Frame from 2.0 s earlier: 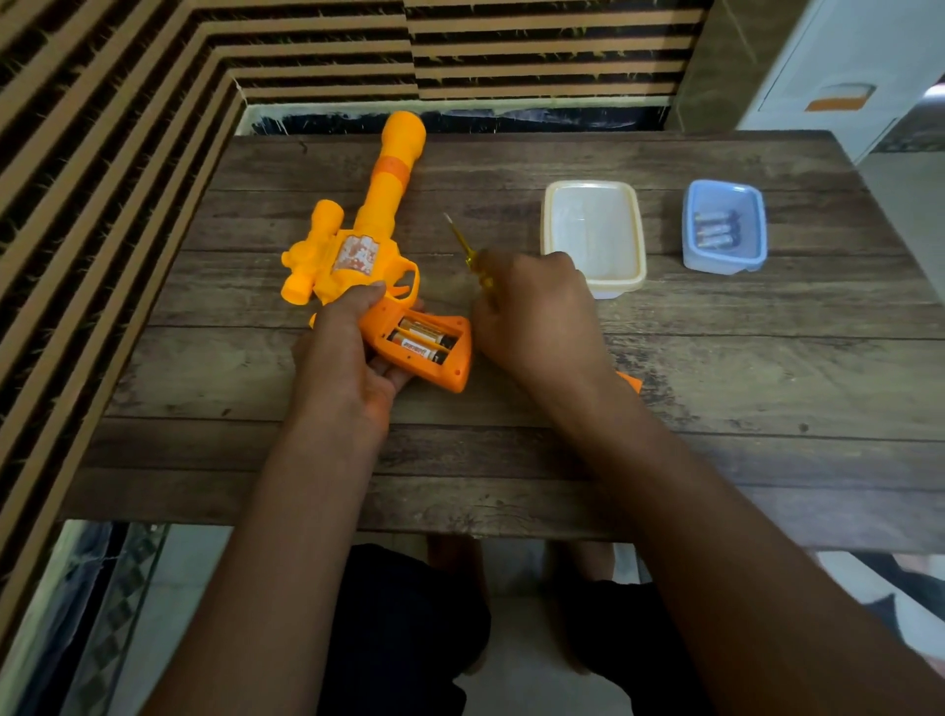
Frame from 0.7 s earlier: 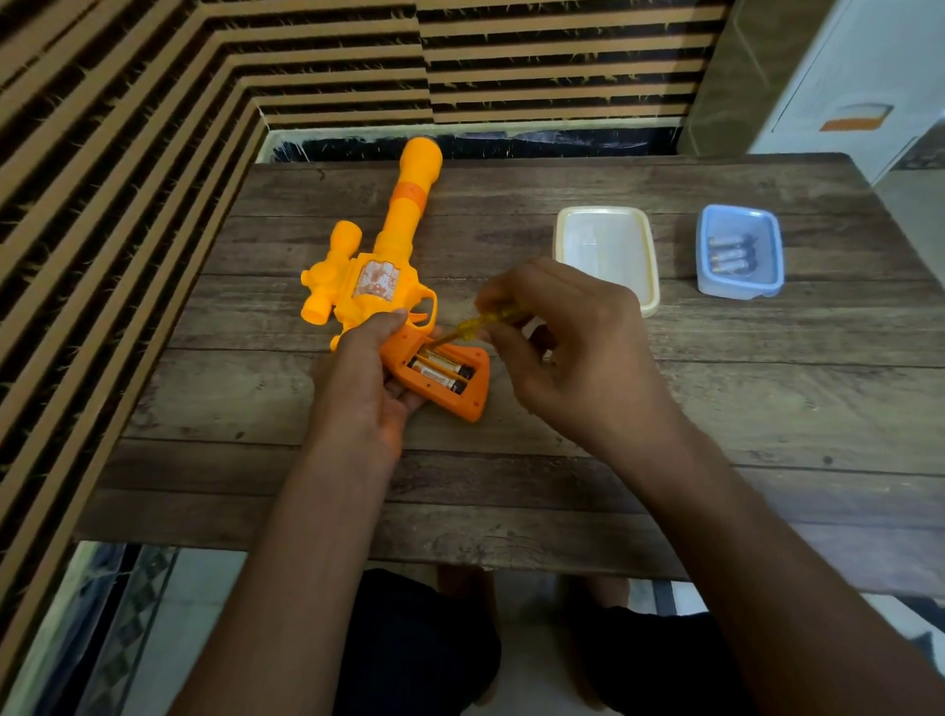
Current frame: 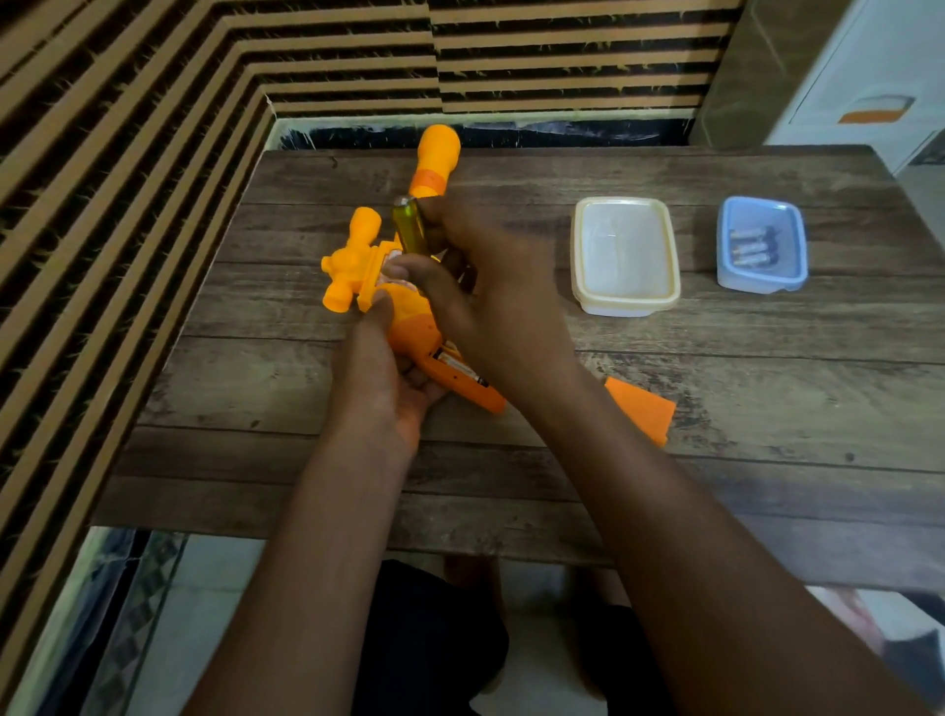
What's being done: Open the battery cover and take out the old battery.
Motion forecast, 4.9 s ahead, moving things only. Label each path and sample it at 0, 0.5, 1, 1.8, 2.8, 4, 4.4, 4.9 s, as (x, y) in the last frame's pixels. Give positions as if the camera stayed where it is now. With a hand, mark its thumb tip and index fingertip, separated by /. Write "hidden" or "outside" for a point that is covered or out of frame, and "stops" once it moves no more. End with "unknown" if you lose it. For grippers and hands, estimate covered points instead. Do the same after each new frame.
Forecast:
orange toy gun: (405, 281) (385, 281) (398, 282) (416, 270) (404, 269) stops
yellow screwdriver: (412, 241) (373, 233) (388, 217) (469, 313) (471, 278) (503, 285) stops
left hand: (391, 286)/(413, 292) (404, 297)/(425, 305) (409, 292)/(422, 298) (398, 287)/(416, 296) (384, 285)/(394, 303) stops
right hand: (407, 254)/(422, 217) (370, 242)/(373, 246) (382, 227)/(381, 245) (448, 339)/(482, 330) (460, 292)/(480, 301) (492, 272)/(500, 251) (487, 285)/(509, 239) (482, 292)/(512, 250)

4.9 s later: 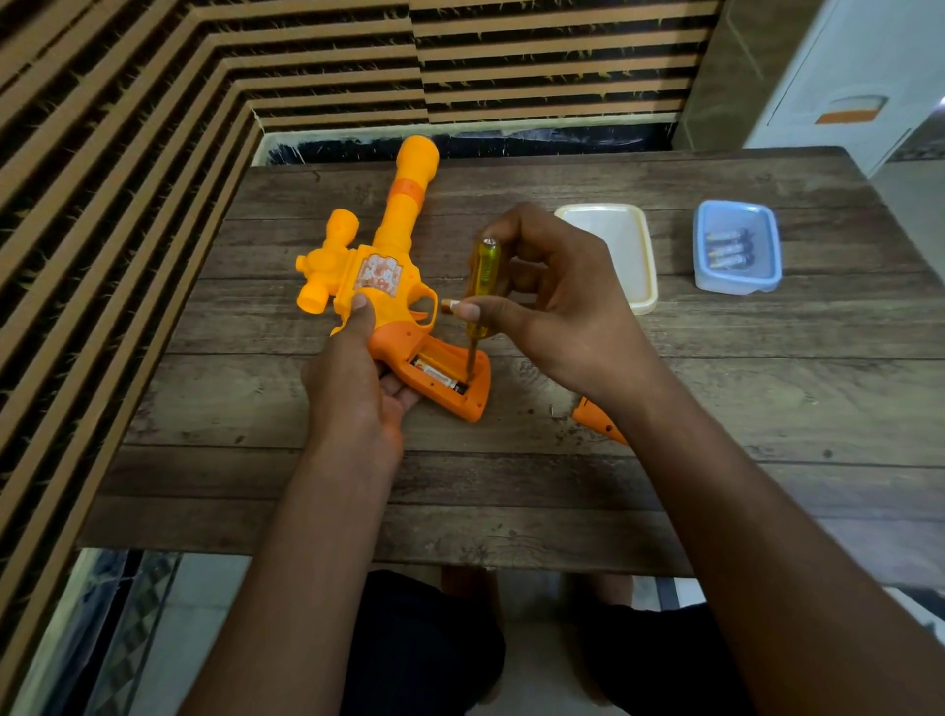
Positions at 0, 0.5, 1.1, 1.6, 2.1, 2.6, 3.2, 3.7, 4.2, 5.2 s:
orange toy gun: (385, 281) (385, 282) (378, 283) (380, 283) (384, 283) (383, 283) (397, 267) (366, 276) (339, 275) (341, 264)
yellow screwdriver: (480, 301) (494, 305) (514, 296) (524, 281) (487, 284) (462, 343) (484, 295) (452, 293) (392, 275) (421, 258)
white and gold AA battery: (439, 375) (438, 374) (434, 369) (437, 364) (452, 372) hidden hidden (430, 282) (433, 285) (440, 293)
left hand: (369, 299)/(377, 314) (369, 300)/(380, 316) (360, 303)/(376, 321) (364, 304)/(378, 316) (369, 302)/(386, 311) (368, 303)/(386, 309) (386, 272)/(398, 347) (352, 284)/(375, 311) (321, 286)/(322, 318) (339, 292)/(349, 293)
right hand: (459, 303)/(487, 261) (478, 305)/(496, 267) (506, 288)/(532, 261) (514, 267)/(546, 242) (477, 298)/(466, 253) (442, 356)/(445, 342) (472, 307)/(485, 296) (464, 316)/(454, 288) (421, 264)/(384, 256) (434, 294)/(421, 288)

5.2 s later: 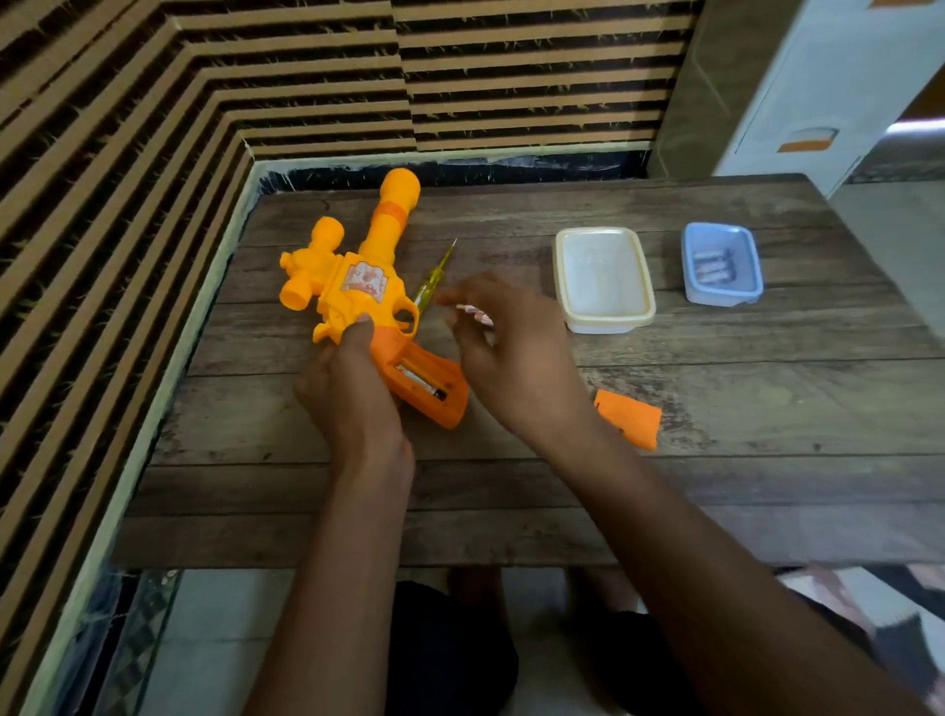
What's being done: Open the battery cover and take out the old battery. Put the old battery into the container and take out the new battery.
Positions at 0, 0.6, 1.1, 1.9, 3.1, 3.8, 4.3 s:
orange toy gun: (371, 288) (466, 249) (485, 253) (387, 264) (372, 326) (380, 323) (380, 323)
white and gold AA battery: (475, 313) (506, 324) stops
white and gold AA battery: (422, 382) hidden hidden (473, 328) (488, 345) (495, 343) (515, 345)
left hand: (369, 314)/(377, 314) (492, 286)/(445, 262) (523, 293)/(471, 264) (382, 286)/(393, 318) (396, 368)/(366, 402) (411, 337)/(403, 357) (512, 290)/(502, 286)
right hand: (460, 314)/(446, 308) (458, 360)/(431, 363) (467, 361)/(439, 350) (487, 343)/(463, 326) (507, 343)/(496, 324) (518, 343)/(504, 327) (579, 318)/(594, 295)

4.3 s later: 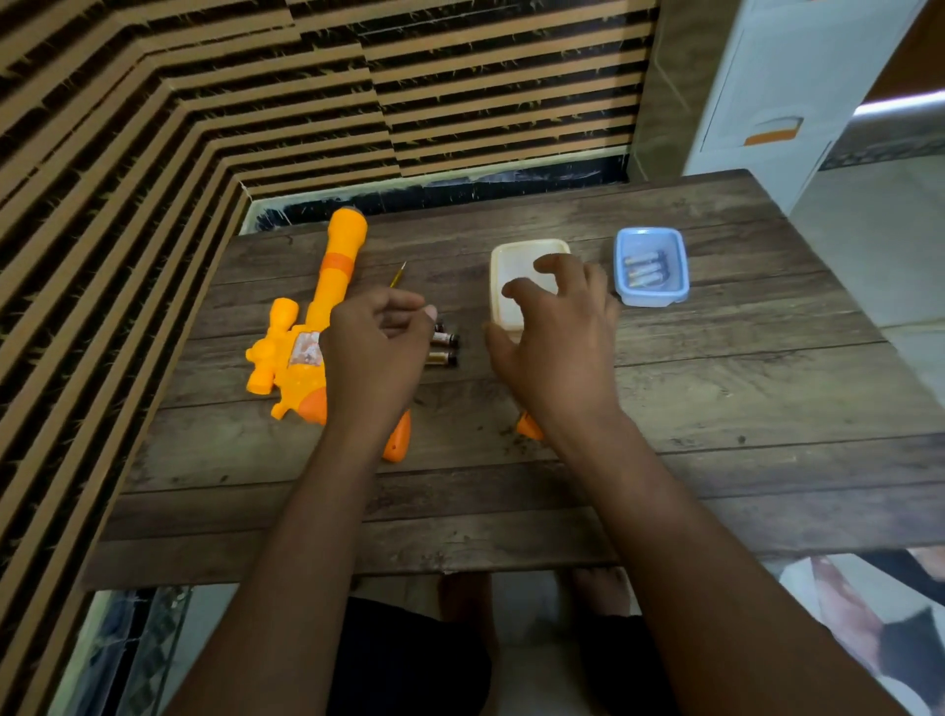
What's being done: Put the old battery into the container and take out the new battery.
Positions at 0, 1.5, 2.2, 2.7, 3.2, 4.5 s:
white plastic container: (529, 288) (458, 277) (460, 280) (439, 264) (430, 259) (479, 284)
translucent beige lid: (529, 279) (466, 252) (468, 247) (441, 235) (431, 229) (493, 235)
left hand: (431, 307)/(423, 303) (452, 262)/(458, 260) (451, 265)/(455, 259) (413, 254)/(439, 250) (409, 240)/(432, 237) (453, 256)/(476, 258)
right hand: (500, 327)/(515, 304) (496, 279)/(489, 270) (500, 276)/(499, 267) (542, 297)/(504, 250) (545, 288)/(501, 247) (558, 259)/(551, 240)

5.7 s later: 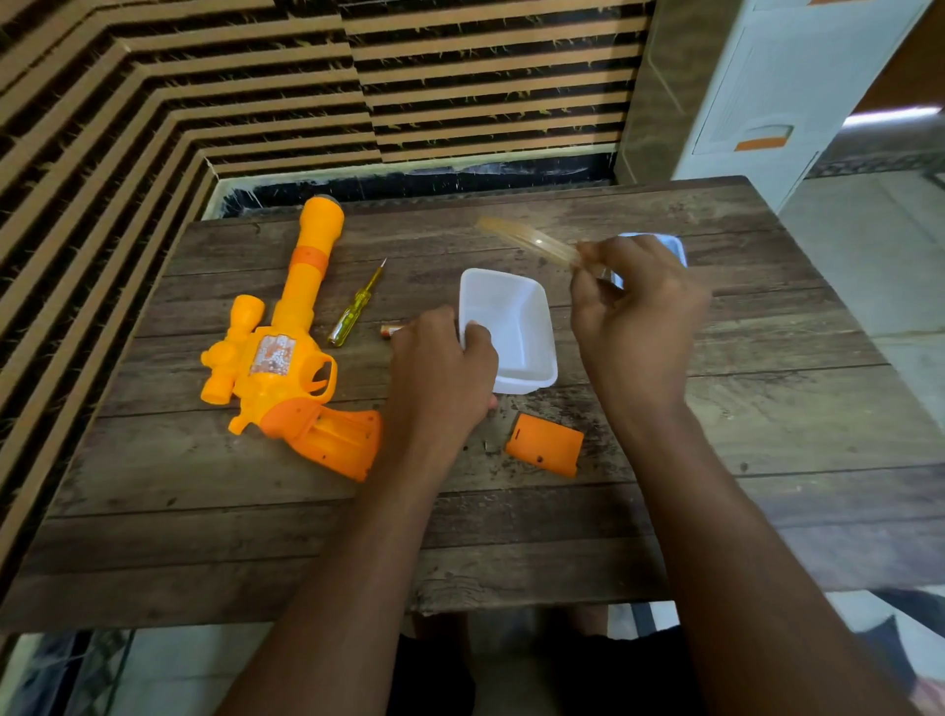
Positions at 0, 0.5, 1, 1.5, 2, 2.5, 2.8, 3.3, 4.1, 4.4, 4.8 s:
white and gold AA battery: (394, 331) (394, 331) (394, 331) (394, 331) hidden hidden hidden hidden (499, 286) (516, 309) (437, 324)
white plastic container: (506, 331) (497, 334) (497, 325) (510, 318) (502, 321) (498, 320) (508, 318) (523, 320) (504, 322) (502, 322) (488, 327)
translucent beige lid: (533, 242) (529, 262) (511, 234) (508, 238) (518, 242) stops
left hand: (469, 318)/(469, 324) (459, 326)/(464, 342) (464, 325)/(465, 343) (483, 312)/(476, 338) (406, 308)/(412, 297) (429, 364)/(439, 327) (461, 359)/(445, 317) (452, 356)/(448, 312) (493, 310)/(488, 284) (506, 321)/(504, 302) (466, 320)/(455, 291)
right hand: (599, 273)/(585, 262) (580, 284)/(566, 283) (557, 250)/(547, 239) (562, 258)/(547, 242) (528, 326)/(559, 290) (536, 331)/(542, 289) (557, 333)/(552, 299) (572, 336)/(564, 302) (543, 336)/(546, 302) (542, 333)/(547, 289) (525, 313)/(524, 309)

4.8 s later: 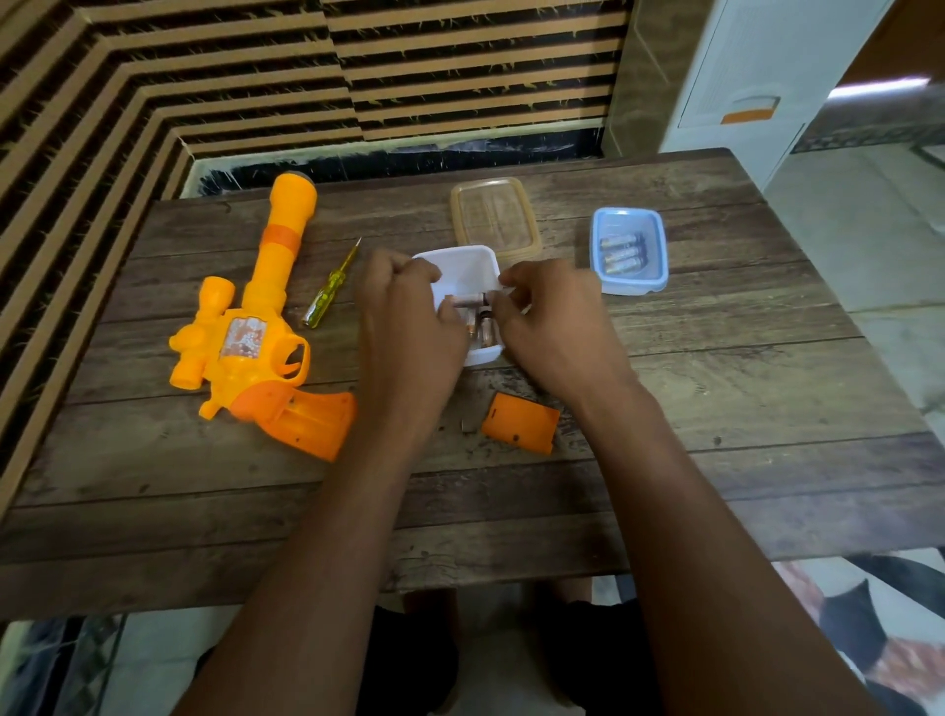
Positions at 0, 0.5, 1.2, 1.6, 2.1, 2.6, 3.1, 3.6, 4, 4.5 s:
white plastic container: (462, 304) (433, 310) (420, 309) (438, 306) (442, 304) (441, 306) (437, 298) (472, 317) (475, 311) (459, 308)
translucent beige lid: (495, 219) (493, 219) (484, 260) (482, 254) (444, 297) (442, 299) (440, 291) (475, 312) (478, 306) (460, 303)
left hand: (439, 298)/(428, 268) (390, 314)/(388, 279) (373, 312)/(376, 288) (388, 297)/(389, 282) (411, 273)/(397, 276) (402, 274)/(407, 290) (392, 264)/(412, 267) (422, 243)/(446, 301) (419, 227)/(450, 281) (399, 241)/(436, 253)
right hand: (499, 289)/(499, 286) (500, 295)/(500, 264) (458, 294)/(510, 289) (473, 280)/(520, 273) (422, 361)/(472, 257) (467, 272)/(479, 288) (478, 249)/(493, 272) (511, 208)/(508, 291) (517, 189)/(523, 281) (462, 240)/(474, 282)

